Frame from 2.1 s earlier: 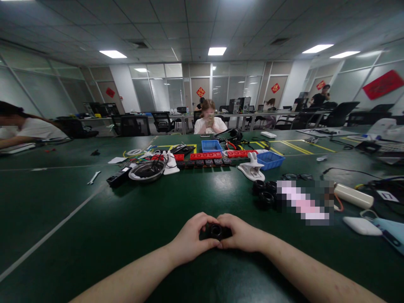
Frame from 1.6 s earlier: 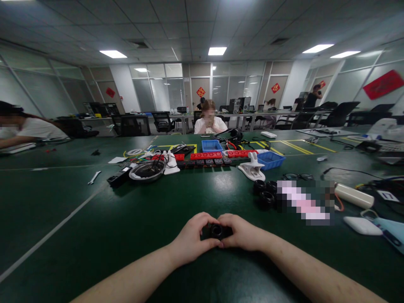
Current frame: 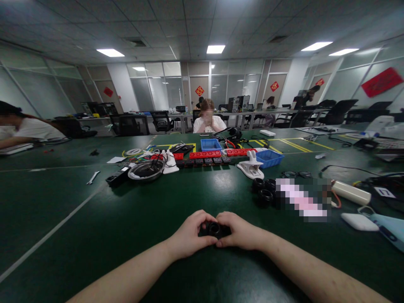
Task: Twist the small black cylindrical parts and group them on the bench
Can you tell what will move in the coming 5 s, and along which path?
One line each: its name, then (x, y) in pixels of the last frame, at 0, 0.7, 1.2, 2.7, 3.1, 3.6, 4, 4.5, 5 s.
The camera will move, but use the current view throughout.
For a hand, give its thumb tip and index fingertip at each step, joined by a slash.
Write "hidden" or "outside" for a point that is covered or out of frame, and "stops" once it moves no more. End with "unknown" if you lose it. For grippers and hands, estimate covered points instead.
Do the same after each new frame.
right hand: (217, 248)/(214, 235) (214, 244)/(220, 232) (215, 245)/(216, 235) (214, 238)/(219, 230) (212, 241)/(213, 228) (216, 246)/(216, 233) (216, 246)/(219, 234) (214, 240)/(219, 230) (211, 242)/(216, 228)

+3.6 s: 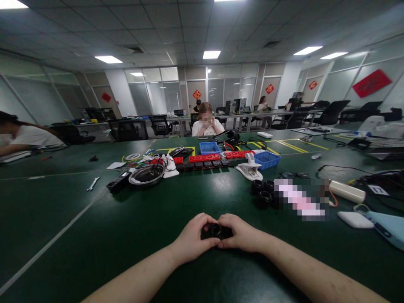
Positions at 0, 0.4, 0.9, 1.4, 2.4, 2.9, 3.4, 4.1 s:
black cylindrical threaded part: (215, 230) (214, 231) (214, 230) (213, 231) (208, 224) (208, 224) (207, 229) (223, 222)
black ring-shaped cap: (225, 232) (225, 232) (222, 231) (223, 232) (224, 216) (227, 216) (224, 220) (230, 247)
left hand: (218, 242)/(217, 229) (219, 242)/(217, 229) (218, 239)/(214, 229) (219, 243)/(215, 228) (215, 233)/(211, 223) (213, 233)/(210, 221) (213, 236)/(205, 229) (217, 278)/(210, 246)
right hand: (218, 248)/(217, 236) (219, 248)/(221, 236) (216, 243)/(220, 233) (214, 244)/(218, 230) (225, 222)/(223, 211) (226, 222)/(225, 212) (223, 225)/(224, 229) (226, 261)/(229, 255)

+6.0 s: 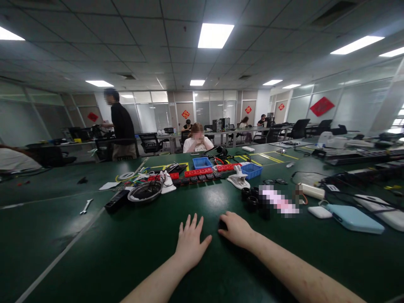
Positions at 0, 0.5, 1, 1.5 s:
black cylindrical threaded part: (223, 224) (281, 204) (280, 206) (269, 209)
left hand: (211, 235)/(204, 216) (213, 235)/(206, 220) (213, 234)/(206, 219) (220, 242)/(223, 245)
right hand: (222, 232)/(221, 224) (276, 210)/(276, 202) (271, 205)/(276, 202) (266, 212)/(266, 205)

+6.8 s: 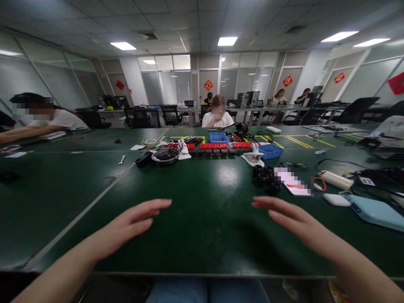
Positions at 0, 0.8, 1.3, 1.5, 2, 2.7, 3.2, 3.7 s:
black cylindrical fitting with collar: hidden hidden (255, 168) (237, 168) (205, 188) (205, 188) (206, 187) (208, 186)
right hand: (268, 214)/(259, 203) (253, 163)/(258, 159) (252, 170)/(256, 166) (235, 170)/(238, 167) (207, 191)/(205, 175) (208, 191)/(206, 175) (206, 198)/(202, 186) (207, 195)/(208, 185)

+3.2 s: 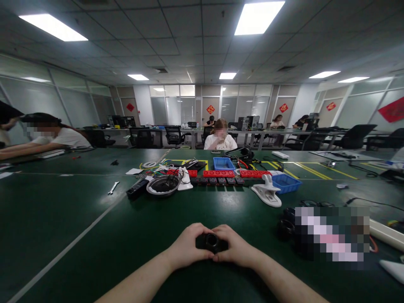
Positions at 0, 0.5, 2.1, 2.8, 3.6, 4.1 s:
left hand: (214, 258)/(214, 238) (219, 251)/(218, 234) (220, 250)/(215, 236) (220, 247)/(218, 236) (218, 254)/(220, 235) (218, 251)/(214, 237)
right hand: (214, 264)/(208, 241) (213, 255)/(215, 238) (222, 262)/(221, 220) (253, 245)/(247, 253) (225, 262)/(218, 246) (217, 255)/(223, 245)

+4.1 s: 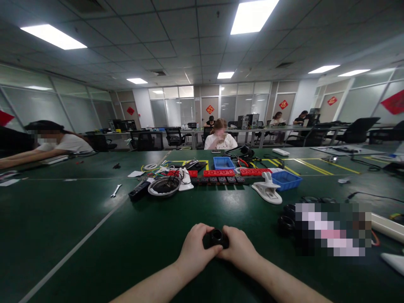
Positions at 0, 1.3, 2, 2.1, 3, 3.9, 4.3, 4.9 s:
right hand: (218, 252)/(224, 242) (227, 260)/(219, 247) (217, 251)/(224, 241) (217, 247)/(223, 240) (223, 254)/(218, 242) (215, 251)/(223, 241) (222, 256)/(217, 242) (224, 256)/(217, 243)

